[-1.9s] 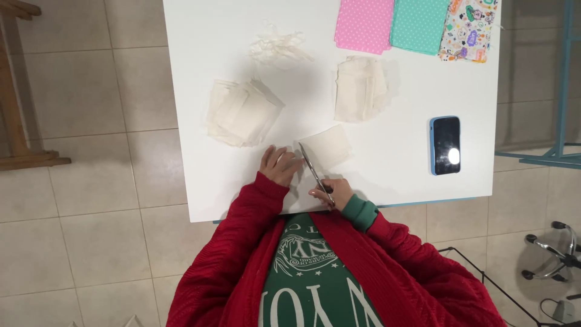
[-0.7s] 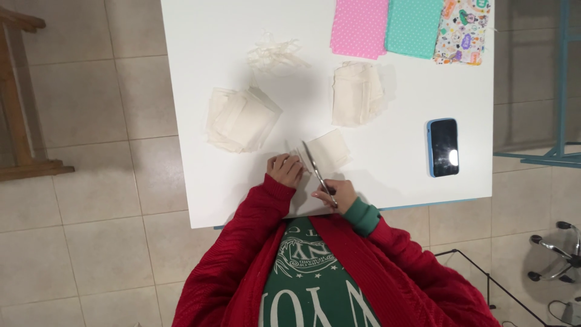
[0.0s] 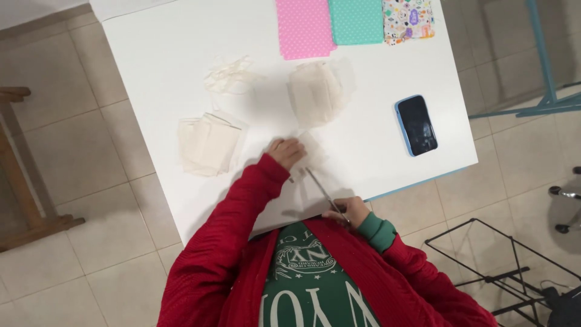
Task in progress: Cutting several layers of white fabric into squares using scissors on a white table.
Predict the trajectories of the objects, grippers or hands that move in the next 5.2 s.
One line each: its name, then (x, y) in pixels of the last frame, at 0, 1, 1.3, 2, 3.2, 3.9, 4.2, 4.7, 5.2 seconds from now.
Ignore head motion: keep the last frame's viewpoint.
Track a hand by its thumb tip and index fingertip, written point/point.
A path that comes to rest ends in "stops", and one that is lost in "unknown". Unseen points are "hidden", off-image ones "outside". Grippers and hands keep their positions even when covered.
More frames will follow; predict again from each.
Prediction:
metal scissors: (327, 195) (331, 206) (321, 201) (317, 197) (313, 189) (311, 186) (321, 193) (338, 183) (335, 184)
white fabric square: (307, 153) (312, 153) (312, 153) (312, 153) (312, 153) (312, 153) (312, 153) (294, 144) (217, 134)
left hand: (305, 157)/(305, 149) (287, 171)/(289, 167) (298, 184)/(296, 179) (300, 180)/(300, 179) (303, 182)/(302, 182) (286, 156)/(285, 155) (268, 114)/(261, 104) (286, 155)/(284, 146) (207, 132)/(208, 121)
right hand: (325, 215)/(333, 214) (332, 226)/(338, 227) (319, 221)/(325, 221) (314, 219)/(321, 218) (311, 207)/(317, 208) (312, 206)/(319, 204) (319, 215)/(328, 212) (332, 205)/(338, 203) (327, 204)/(334, 204)

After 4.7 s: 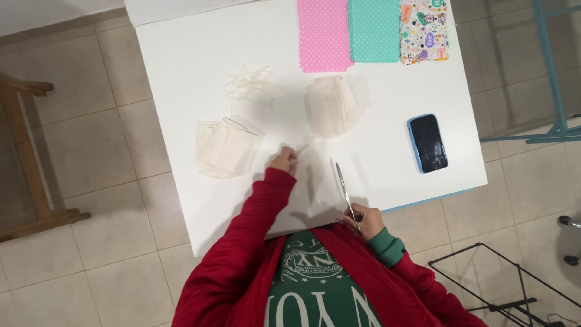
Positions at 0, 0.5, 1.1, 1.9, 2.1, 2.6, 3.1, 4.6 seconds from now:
metal scissors: (347, 197) (344, 197) (343, 197) (360, 196) (357, 191) (356, 199) (363, 202) (342, 224)
white fabric square: (306, 156) (233, 142) (221, 157) stops
white fabric square: hidden hidden (316, 107) (314, 110) (310, 118) (304, 120) (302, 126) (320, 180)
left hand: (296, 166)/(295, 158) (223, 140)/(225, 129) (293, 149)/(286, 127) (303, 107)/(297, 102) (297, 119)/(296, 110) (291, 118)/(283, 105) (299, 126)/(302, 120) (299, 192)/(304, 191)
right hand: (340, 219)/(345, 217) (335, 217)/(342, 218) (333, 216)/(339, 216) (351, 211)/(356, 211) (348, 209)/(353, 207) (348, 216)/(353, 216) (351, 219)/(355, 222) (344, 247)/(351, 243)

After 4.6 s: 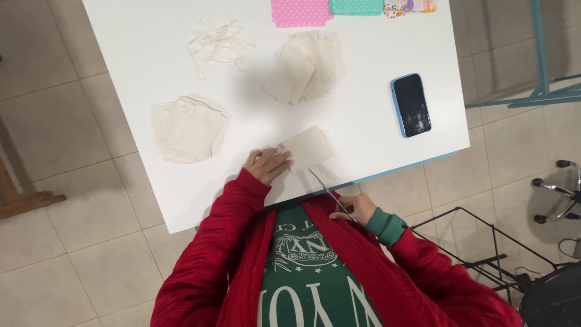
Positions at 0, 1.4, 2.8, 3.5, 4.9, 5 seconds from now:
metal scissors: (330, 193) (314, 190) (307, 180) (321, 184) (354, 174) (353, 175)
white fabric square: (306, 149) (192, 132) stops
left hand: (284, 163)/(289, 161) (294, 170)/(294, 170) (295, 175)/(295, 175) (240, 86)/(234, 66) (278, 72)/(263, 64) (275, 72)/(262, 68)
right hand: (332, 217)/(339, 213) (311, 210)/(318, 209) (304, 200)/(311, 199) (317, 206)/(325, 204) (345, 190)/(348, 192) (344, 191)/(347, 193)

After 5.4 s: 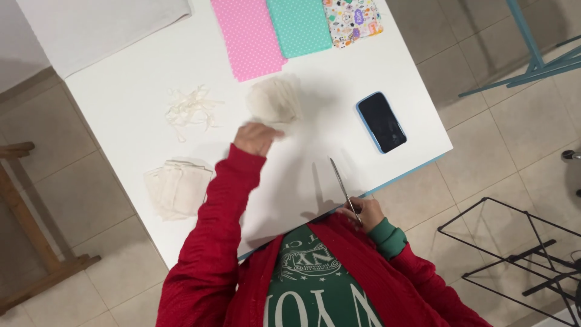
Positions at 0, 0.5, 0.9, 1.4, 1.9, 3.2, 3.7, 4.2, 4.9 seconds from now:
metal scissors: (346, 193) (340, 199) (339, 200) (334, 202) (327, 205) (314, 207) (314, 205) stops
white fabric square: (280, 134) (280, 157) (293, 170) (286, 191) (299, 172) (307, 163) stops
left hand: (276, 134)/(280, 133) (281, 179)/(290, 173) (285, 187)/(287, 189) (290, 176)/(292, 175) (287, 191)/(290, 177) (296, 188)/(296, 187) stops
right hand: (340, 209)/(345, 210) (334, 217)/(341, 218) (335, 218)/(342, 220) (330, 220)/(338, 220) (324, 224)/(333, 224) (312, 227)/(319, 226) (312, 227)/(320, 226) (312, 222)/(319, 222) (311, 221)/(318, 222)

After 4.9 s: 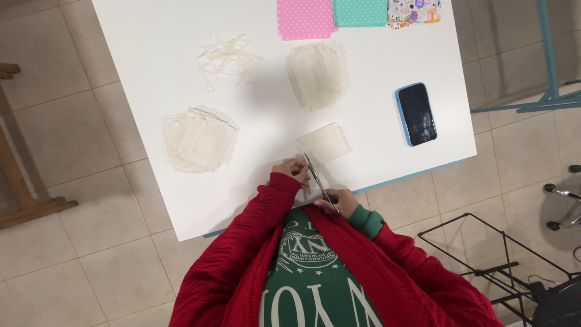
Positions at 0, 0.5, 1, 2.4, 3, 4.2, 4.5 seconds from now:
metal scissors: (320, 184) (323, 185) (321, 183) (327, 186) (355, 183) (331, 189) (329, 187)
left hand: (307, 168)/(306, 168) (306, 170)/(307, 170) (307, 171)/(306, 170) (254, 103)/(247, 84) (324, 170)/(315, 172) (302, 161)/(314, 156) (298, 159)/(311, 149)
right hand: (316, 203)/(322, 205) (319, 202)/(324, 206) (318, 202)/(322, 203) (323, 208)/(331, 207) (347, 198)/(353, 198) (328, 210)/(332, 210) (325, 207)/(330, 207)

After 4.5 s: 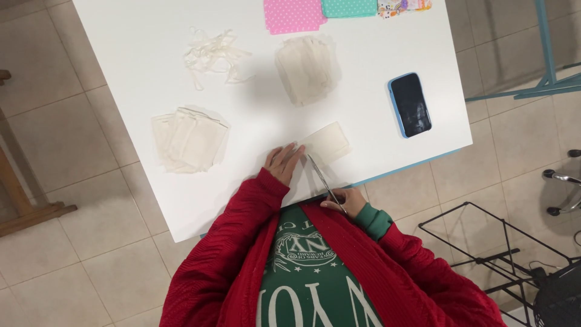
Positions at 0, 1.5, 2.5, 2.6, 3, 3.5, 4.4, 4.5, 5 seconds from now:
metal scissors: (326, 184) (321, 177) (319, 174) (317, 173) (317, 173) (343, 169) (343, 166) (344, 167) (366, 173)
white fabric square: (324, 144) (324, 144) (327, 147) (327, 147) (327, 147) (327, 147) (196, 135) (178, 146) (178, 146)
left hand: (293, 158)/(305, 147) (293, 158)/(300, 146) (305, 159)/(297, 158) (304, 159)/(297, 158) (303, 159)/(295, 161) (287, 120)/(284, 110) (200, 130)/(187, 114) (247, 106)/(242, 99) (275, 64)/(269, 63)
right hand: (322, 205)/(328, 204) (317, 197)/(326, 198) (313, 190)/(319, 193) (312, 189)/(318, 191) (312, 190)/(320, 192) (334, 187)/(338, 190) (334, 183)/(338, 187) (335, 184)/(338, 187) (353, 188)/(355, 193)

